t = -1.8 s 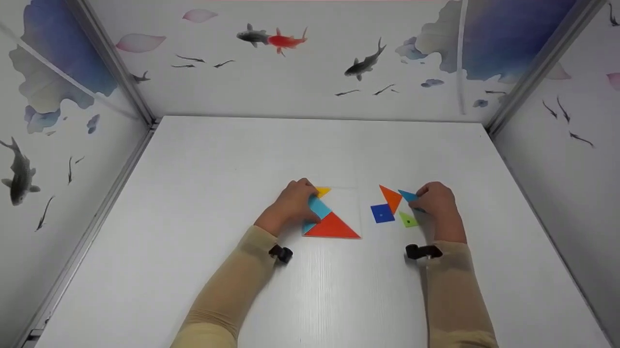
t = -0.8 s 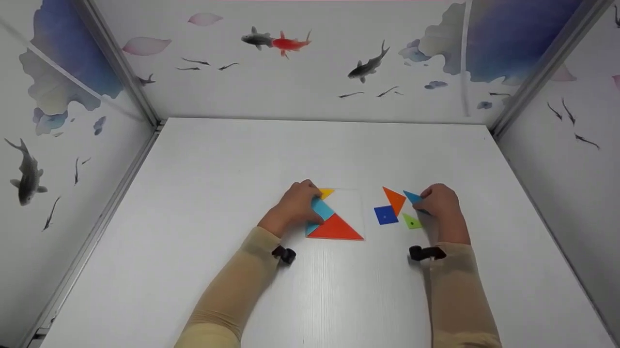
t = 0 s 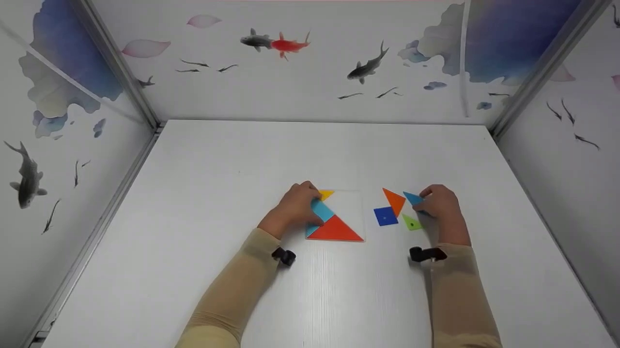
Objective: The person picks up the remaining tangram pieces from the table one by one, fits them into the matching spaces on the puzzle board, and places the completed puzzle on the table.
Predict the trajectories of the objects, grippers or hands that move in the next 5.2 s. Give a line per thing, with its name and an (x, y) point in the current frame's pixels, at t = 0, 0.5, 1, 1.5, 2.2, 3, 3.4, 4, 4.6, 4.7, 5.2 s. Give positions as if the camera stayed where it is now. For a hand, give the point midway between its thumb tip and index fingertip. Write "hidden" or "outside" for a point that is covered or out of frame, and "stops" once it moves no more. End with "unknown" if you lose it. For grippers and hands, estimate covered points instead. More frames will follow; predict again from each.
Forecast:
blue parallelogram tangram piece: (417, 203) (418, 202) (418, 202) (417, 203) (417, 200) (412, 191) (406, 189) (402, 188) (398, 187) (397, 187) (391, 187)
right hand: (422, 203) (421, 202) (425, 198) (426, 197) (429, 193) (422, 185) (416, 183) (412, 183) (409, 184) (408, 183) (401, 183)

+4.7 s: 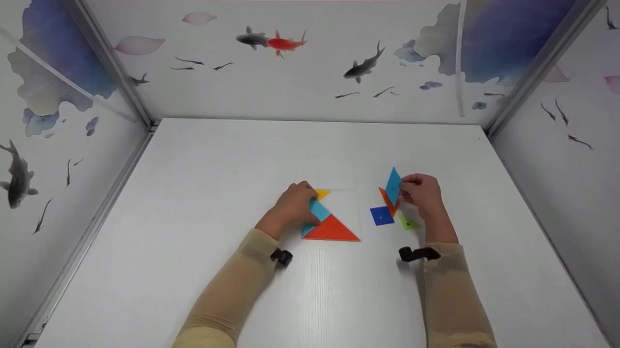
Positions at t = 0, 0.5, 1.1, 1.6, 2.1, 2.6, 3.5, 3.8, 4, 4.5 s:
blue parallelogram tangram piece: (393, 187) (387, 187) (386, 186) (384, 186) (385, 185) (382, 188) (378, 189) (376, 189) stops
right hand: (404, 183) (397, 182) (396, 183) (394, 183) (395, 182) (392, 184) (388, 184) (387, 185) stops

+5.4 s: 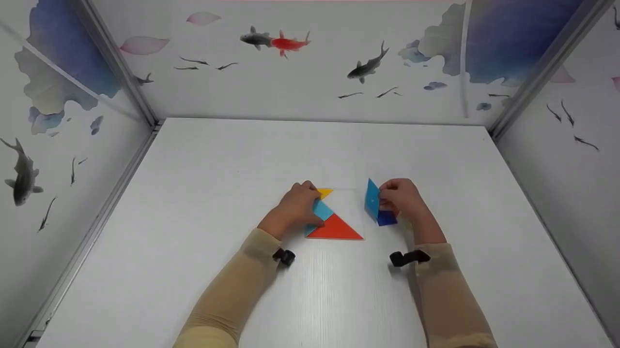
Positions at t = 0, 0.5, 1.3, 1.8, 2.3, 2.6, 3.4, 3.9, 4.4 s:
blue parallelogram tangram piece: (372, 199) (371, 202) (368, 204) (365, 205) (363, 205) (362, 206) (360, 207) stops
right hand: (383, 193) (382, 194) (379, 196) (376, 199) (373, 199) (372, 200) (371, 202) stops

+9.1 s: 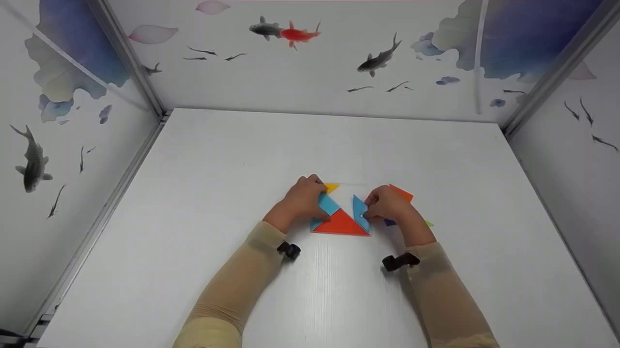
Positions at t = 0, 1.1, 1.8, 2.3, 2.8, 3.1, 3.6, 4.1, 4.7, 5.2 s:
right hand: (369, 212) (368, 212) (369, 214) (369, 212) (374, 201) (376, 198) (383, 192) (390, 202) (388, 210) (388, 210)

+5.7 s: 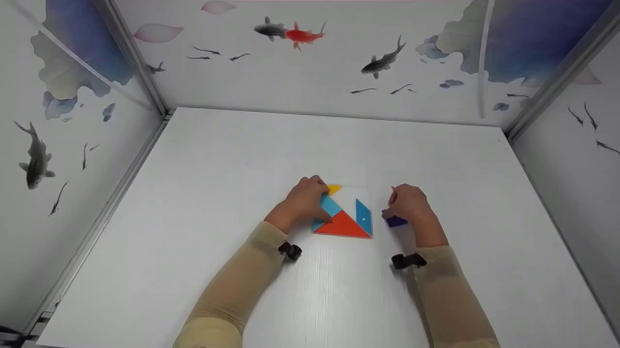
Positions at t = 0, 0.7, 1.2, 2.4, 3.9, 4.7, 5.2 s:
dark blue square tangram piece: (395, 219) (395, 218) (391, 217) (388, 214) (377, 204) (370, 199) (366, 197)
right hand: (390, 213) (390, 214) (391, 213) (398, 205) (388, 195) (382, 193) (379, 193)

